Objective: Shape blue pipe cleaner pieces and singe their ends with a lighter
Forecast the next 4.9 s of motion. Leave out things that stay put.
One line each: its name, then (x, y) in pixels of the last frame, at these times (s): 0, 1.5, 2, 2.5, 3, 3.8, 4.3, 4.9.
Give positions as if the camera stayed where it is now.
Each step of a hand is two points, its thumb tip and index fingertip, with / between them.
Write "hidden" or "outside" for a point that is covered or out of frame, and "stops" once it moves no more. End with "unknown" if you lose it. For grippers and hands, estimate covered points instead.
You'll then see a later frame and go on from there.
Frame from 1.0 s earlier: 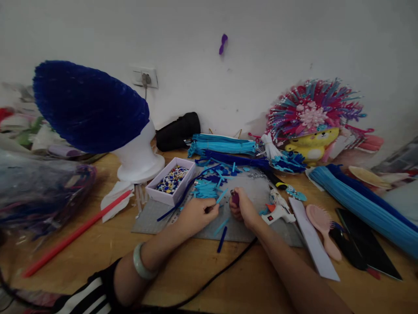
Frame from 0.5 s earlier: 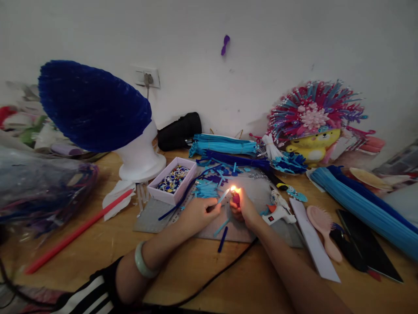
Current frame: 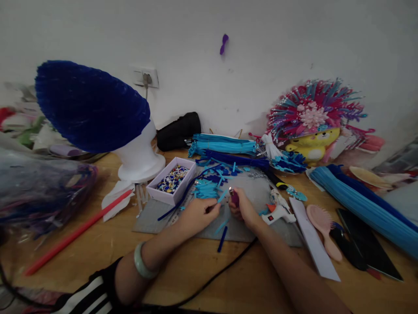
purple lighter: (234, 198) (238, 194) (237, 195) (237, 198) (237, 198) (234, 199) (237, 197) (228, 221)
short light blue pipe cleaner piece: (222, 201) (218, 198) (219, 201) (220, 194) (219, 193) (220, 193) (218, 192) hidden
left hand: (219, 206)/(208, 216) (219, 201)/(214, 193) (217, 202)/(215, 205) (213, 196)/(211, 201) (214, 195)/(210, 200) (215, 196)/(211, 201) (212, 194)/(210, 199) (202, 193)/(203, 191)
right hand: (232, 184)/(233, 204) (225, 198)/(224, 199) (226, 199)/(225, 201) (234, 182)/(233, 202) (232, 184)/(235, 204) (230, 188)/(233, 204) (235, 181)/(235, 203) (225, 237)/(223, 239)

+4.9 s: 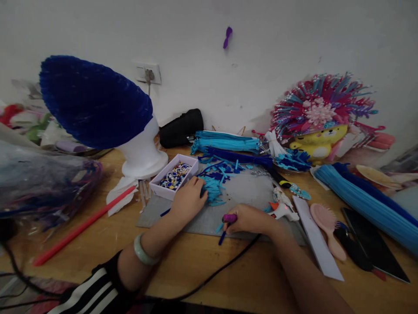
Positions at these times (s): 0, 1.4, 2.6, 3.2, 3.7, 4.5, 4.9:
purple lighter: (230, 218) (237, 195) stops
short dark blue pipe cleaner piece: (223, 234) (220, 185) (224, 194) (225, 196) (221, 185) (221, 190) (224, 193)
left hand: (204, 190)/(205, 188) (217, 189)/(211, 203) (219, 195)/(212, 207) (220, 197)/(212, 208) (217, 188)/(212, 201) (221, 196)/(212, 203) (224, 200)/(215, 206)
right hand: (227, 234)/(226, 236) (235, 179)/(234, 201) (233, 186)/(237, 204) (232, 186)/(235, 203) (237, 180)/(237, 202) (233, 184)/(237, 203) (233, 183)/(237, 202)

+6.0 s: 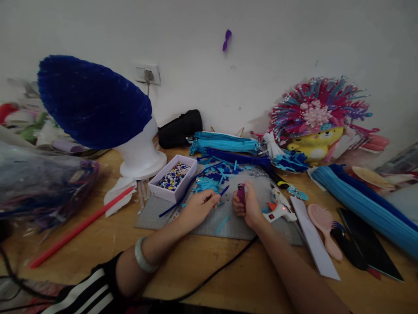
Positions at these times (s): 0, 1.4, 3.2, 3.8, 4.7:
purple lighter: (241, 194) (237, 196) (234, 200) (241, 192) (227, 212)
short dark blue pipe cleaner piece: (223, 192) (219, 199) (224, 196) (221, 191) (202, 176)
left hand: (219, 195)/(215, 207) (216, 202)/(217, 204) (221, 202)/(214, 207) (220, 197)/(214, 203) (200, 188)/(202, 189)
right hand: (241, 178)/(237, 199) (224, 197)/(222, 198) (228, 184)/(233, 205) (245, 176)/(240, 198) (220, 222)/(226, 225)

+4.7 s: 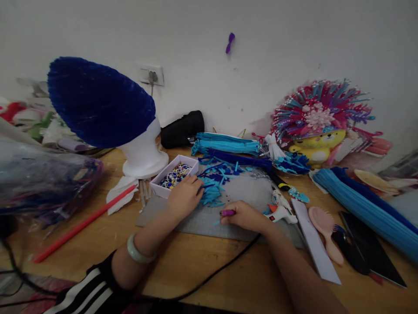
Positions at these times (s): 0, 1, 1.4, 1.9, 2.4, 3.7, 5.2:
purple lighter: (228, 213) (239, 197) (241, 197) (239, 197) (237, 199) (238, 199) (246, 192)
short dark blue pipe cleaner piece: (203, 176) hidden hidden hidden hidden hidden (207, 186)
short light blue pipe cleaner piece: (219, 223) (218, 189) (222, 190) stops
left hand: (201, 188)/(203, 189) (215, 187)/(211, 198) (217, 188)/(213, 200) (218, 190)/(214, 202) (218, 190)/(214, 202) (220, 193)/(214, 202) (221, 189)/(215, 201)
right hand: (220, 223)/(226, 226) (240, 181)/(234, 201) (240, 184)/(239, 202) (237, 183)/(237, 203) (235, 185)/(234, 204) (236, 187)/(236, 204) (228, 190)/(229, 192)

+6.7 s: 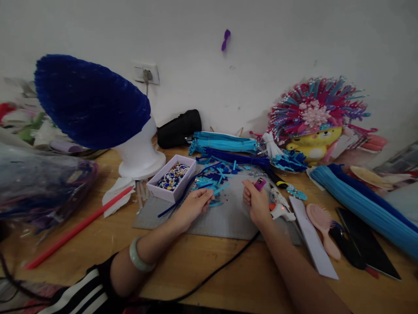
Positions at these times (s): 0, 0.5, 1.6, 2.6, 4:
purple lighter: (259, 185) (249, 188) (247, 189) (249, 189) (238, 193)
left hand: (219, 187)/(212, 201) (220, 189)/(213, 202) (221, 191)/(214, 203) (219, 194)/(211, 205) (225, 201)/(217, 208)
right hand: (239, 180)/(246, 188) (229, 185)/(235, 190) (227, 188)/(230, 190) (230, 187)/(231, 187) (220, 192)/(224, 198)

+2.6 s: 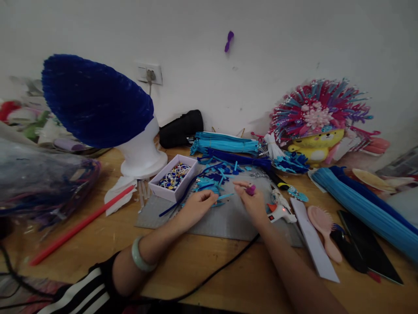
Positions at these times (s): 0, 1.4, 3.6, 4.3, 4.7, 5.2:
purple lighter: (250, 190) (240, 194) hidden (243, 189) (238, 183) (234, 178)
left hand: (221, 195)/(212, 205) (226, 202)/(218, 209) (222, 201)/(216, 208) (203, 189)/(204, 189) (208, 191)/(206, 188) (212, 192)/(209, 192)
right hand: (232, 188)/(232, 188) (222, 192)/(225, 198) unknown

